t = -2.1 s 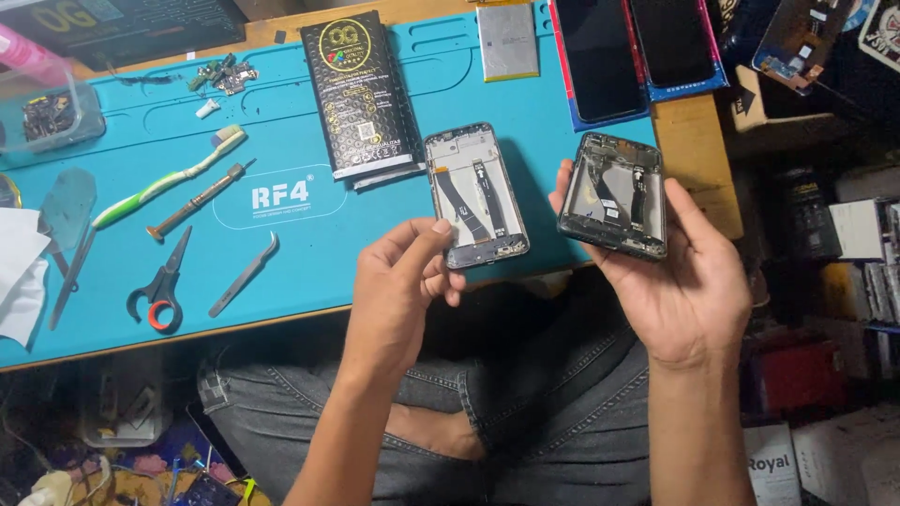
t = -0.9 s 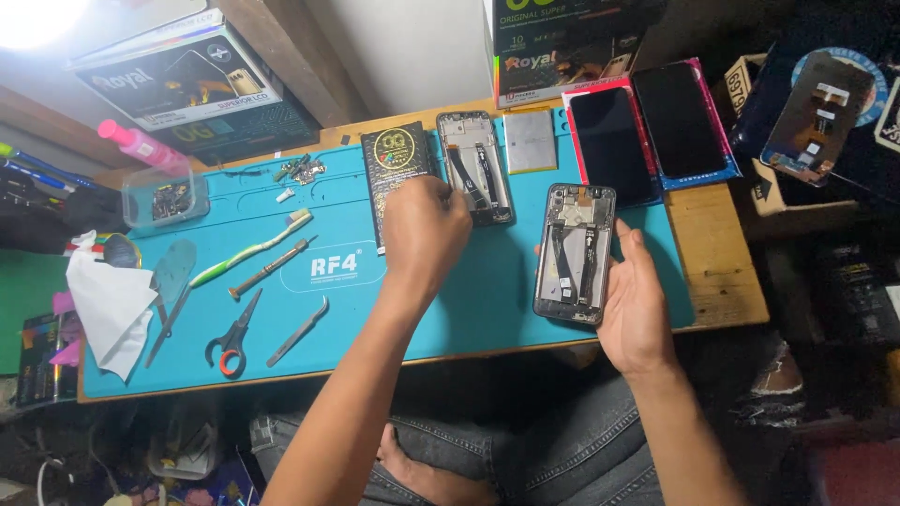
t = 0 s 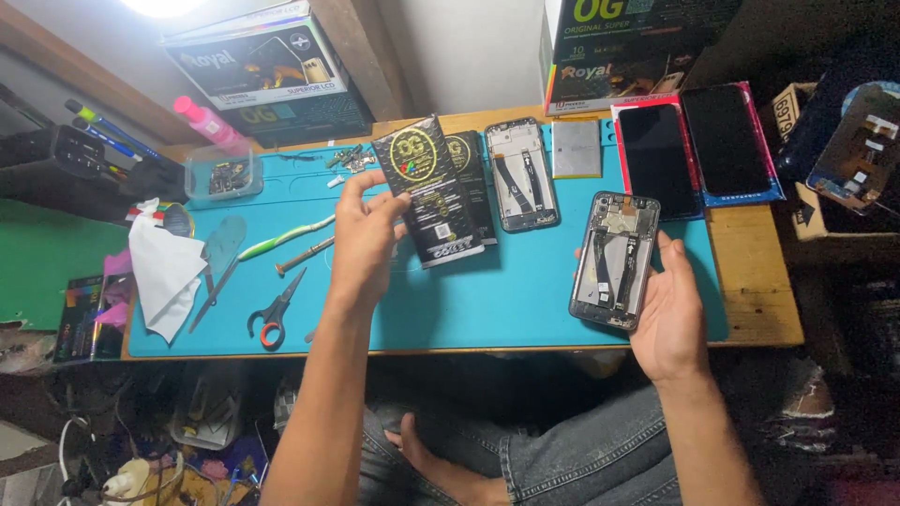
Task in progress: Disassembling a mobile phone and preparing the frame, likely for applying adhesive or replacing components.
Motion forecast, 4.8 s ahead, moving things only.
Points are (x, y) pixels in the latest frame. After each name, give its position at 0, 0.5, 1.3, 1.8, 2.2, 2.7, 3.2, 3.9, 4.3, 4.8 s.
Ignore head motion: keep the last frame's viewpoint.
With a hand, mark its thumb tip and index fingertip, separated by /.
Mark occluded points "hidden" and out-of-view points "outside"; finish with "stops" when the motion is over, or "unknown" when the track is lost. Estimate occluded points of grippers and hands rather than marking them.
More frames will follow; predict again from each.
dark phone back housing with flex cables: (615, 261) (610, 267) (611, 265) (614, 261) (614, 264) (616, 264) (621, 264) (612, 263) (529, 163) (507, 148)
black and gold OG packet: (427, 191) (433, 352) (438, 300) (517, 276) (517, 276) (517, 276) (519, 271) (516, 167) (489, 186) (489, 186)
black and gold OG packet: (470, 186) (470, 186) (470, 186) (457, 180) (448, 193) (411, 293) (408, 284) (408, 284) (408, 284) (388, 291)
left hand: (409, 199)/(393, 173) (490, 357)/(394, 287) (480, 302)/(395, 245) (482, 198)/(421, 170) (446, 180)/(413, 162) (399, 276)/(372, 245) (522, 296)/(482, 235) (497, 170)/(479, 157) (450, 256)/(442, 240) (384, 336)/(386, 320)
right hand: (675, 240)/(640, 217) (668, 248)/(634, 221) (668, 242)/(635, 219) (673, 238)/(638, 216) (674, 240)/(639, 217) (672, 242)/(638, 218) (685, 246)/(646, 221) (664, 235)/(630, 216) (503, 139)/(533, 121) (475, 182)/(542, 109)

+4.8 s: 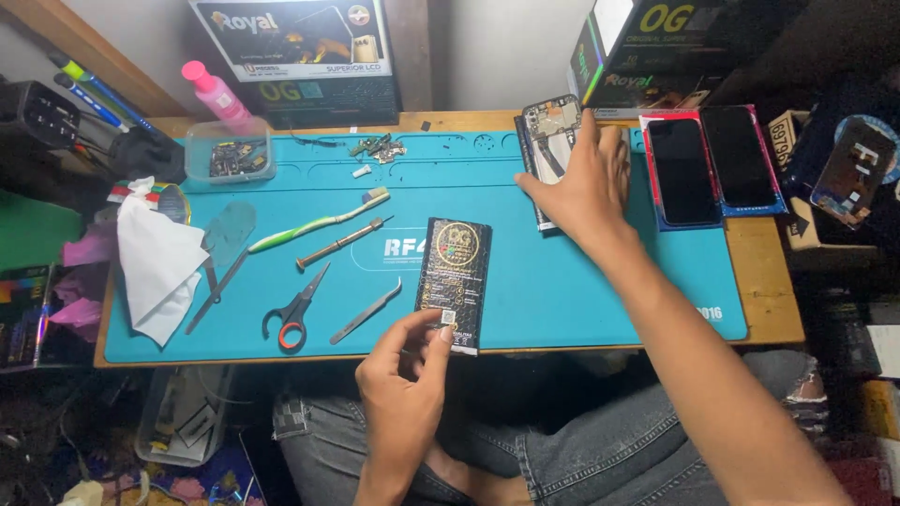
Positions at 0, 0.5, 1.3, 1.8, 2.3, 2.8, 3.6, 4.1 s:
black and gold OG packet: (453, 285) (445, 290) (448, 286) (454, 284) (494, 306) (551, 321) (520, 306) (531, 301)
curved metal tweezers: (367, 313) (367, 313) (342, 285) (324, 286) stops
left hand: (444, 333)/(443, 316) (427, 361)/(425, 342) (347, 286)/(341, 284) (466, 331)/(410, 283) (500, 358)/(471, 316) (508, 340)/(517, 329) (465, 297)/(467, 294) (401, 268)/(397, 265)
right hand: (516, 178)/(590, 109) (525, 191)/(585, 137) (513, 199)/(572, 130) (444, 276)/(507, 221) (461, 302)/(506, 232) (525, 339)/(544, 273) (496, 341)/(488, 275) (501, 336)/(513, 262)

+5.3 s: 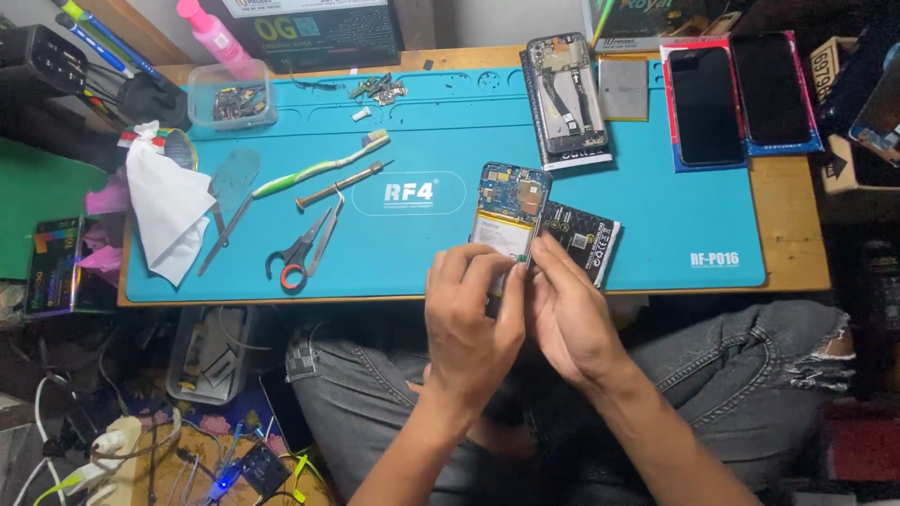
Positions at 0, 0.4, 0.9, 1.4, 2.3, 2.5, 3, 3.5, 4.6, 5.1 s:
black and gold OG packet: (574, 243) (574, 243) (574, 243) (574, 243) (574, 243) (571, 239) (530, 231) (474, 247) (488, 203) (488, 203)
phone chassis with blue motherboard: (503, 232) (505, 228) (536, 235) (729, 213) (805, 228) (715, 222) (649, 222) (518, 216) (485, 208) (487, 199)
silver battery with yellow edges and green tab: (499, 239) (499, 235) (481, 243) (562, 249) (669, 226) stops
left hand: (523, 266)/(514, 272) (517, 263)/(514, 272) (435, 254)/(437, 252) (581, 247)/(561, 224) (659, 273)/(622, 196) (568, 278)/(525, 205) (467, 232)/(468, 197) (515, 322)/(437, 204) (492, 282)/(453, 225) (486, 271)/(459, 220)
right hand: (532, 240)/(528, 218) (521, 236)/(517, 219) (572, 252)/(560, 228) (783, 225)/(765, 197) (889, 233)/(873, 211) (790, 221)/(768, 207) (690, 213)/(675, 193) (522, 204)/(524, 165) (484, 250)/(509, 186) (511, 262)/(516, 196)

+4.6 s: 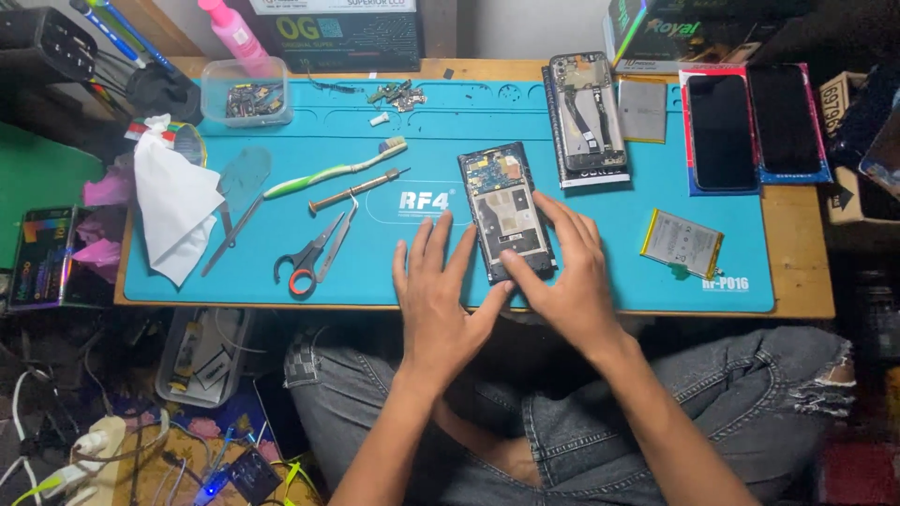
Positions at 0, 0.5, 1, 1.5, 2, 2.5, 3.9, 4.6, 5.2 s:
phone chassis with blue motherboard: (505, 214) (507, 205) (505, 205) (505, 205) (505, 205) (505, 205) (554, 235) (558, 236) (551, 251)
left hand: (511, 288)/(474, 229) (505, 277)/(480, 224) (406, 241)/(435, 236) (412, 243)/(432, 243) (424, 228)/(449, 238) (402, 240)/(408, 216) (565, 261)/(527, 226) (523, 192)/(528, 182) (323, 222)/(328, 212)
right hand: (505, 256)/(533, 194) (530, 269)/(542, 204) (598, 258)/(595, 287) (601, 267)/(604, 289) (598, 241)/(575, 242) (596, 238)/(573, 240) (587, 198)/(533, 196) (584, 189)/(541, 202) (582, 209)/(517, 223)

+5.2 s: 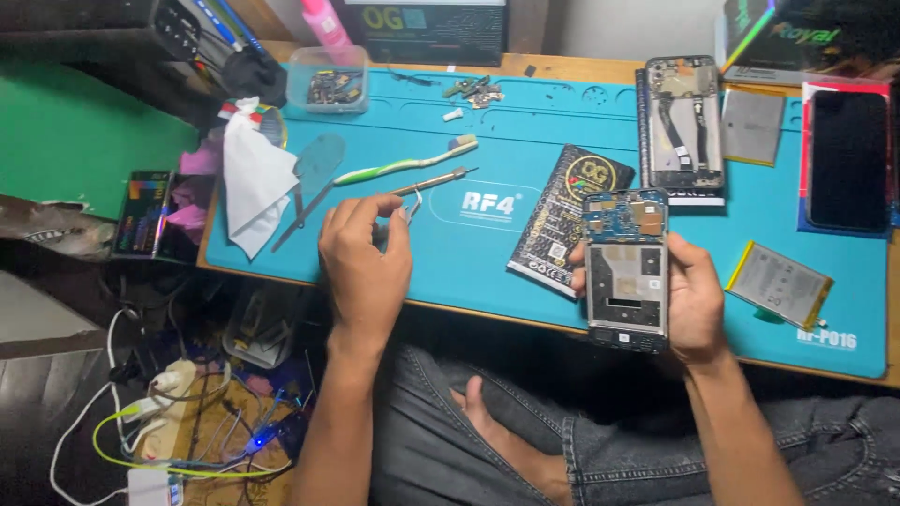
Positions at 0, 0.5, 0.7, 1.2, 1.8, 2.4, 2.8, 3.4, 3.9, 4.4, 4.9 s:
phone chassis with blue motherboard: (626, 271) (625, 270) (625, 266) (626, 269) (623, 269) (620, 271) (623, 271) (619, 271) (622, 262) (585, 218) (568, 214)
small brass screwdriver: (425, 184) (460, 221) (475, 237) (490, 210) (532, 229) (534, 231) (535, 232) (548, 220) (523, 212) (432, 220) (447, 204)
left hand: (394, 214)/(400, 204) (462, 168)/(458, 169) (501, 212)/(500, 199) (501, 214)/(511, 208) (554, 228)/(559, 217) (552, 229)/(561, 219) (553, 227)/(562, 217) (534, 223)/(549, 229) (540, 219)/(535, 216) (434, 222)/(434, 207) (481, 216)/(476, 196)
right hand: (673, 232)/(594, 237) (674, 236)/(590, 239) (674, 229)/(585, 239) (676, 235)/(591, 242) (671, 238)/(586, 250) (668, 242)/(581, 255) (675, 237)/(582, 259) (665, 245)/(588, 253) (674, 228)/(578, 245) (597, 193)/(614, 165) (580, 237)/(640, 192)

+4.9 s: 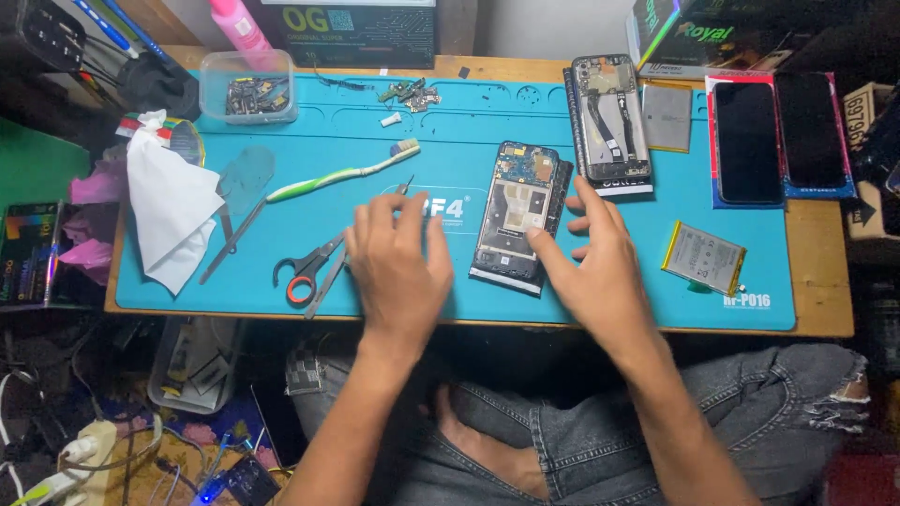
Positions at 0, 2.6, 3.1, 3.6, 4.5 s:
small brass screwdriver: (395, 211) hidden (377, 227) stops
phone LCD panel with flex cable: hidden outside outside outside (662, 390)
right hand: (533, 232)/(581, 184) outside outside/(886, 207) outside (707, 336)/(646, 293)

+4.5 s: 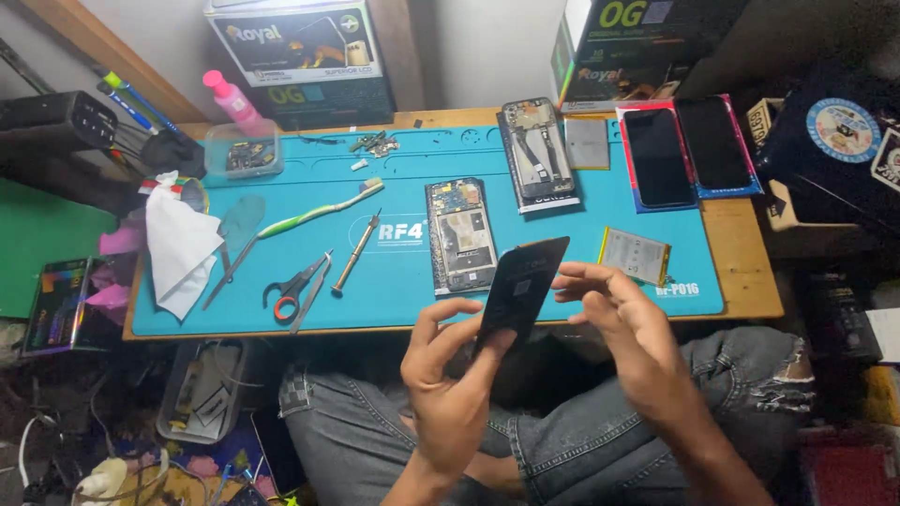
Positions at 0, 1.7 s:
right hand: (599, 290)/(564, 270) (847, 447)/outside

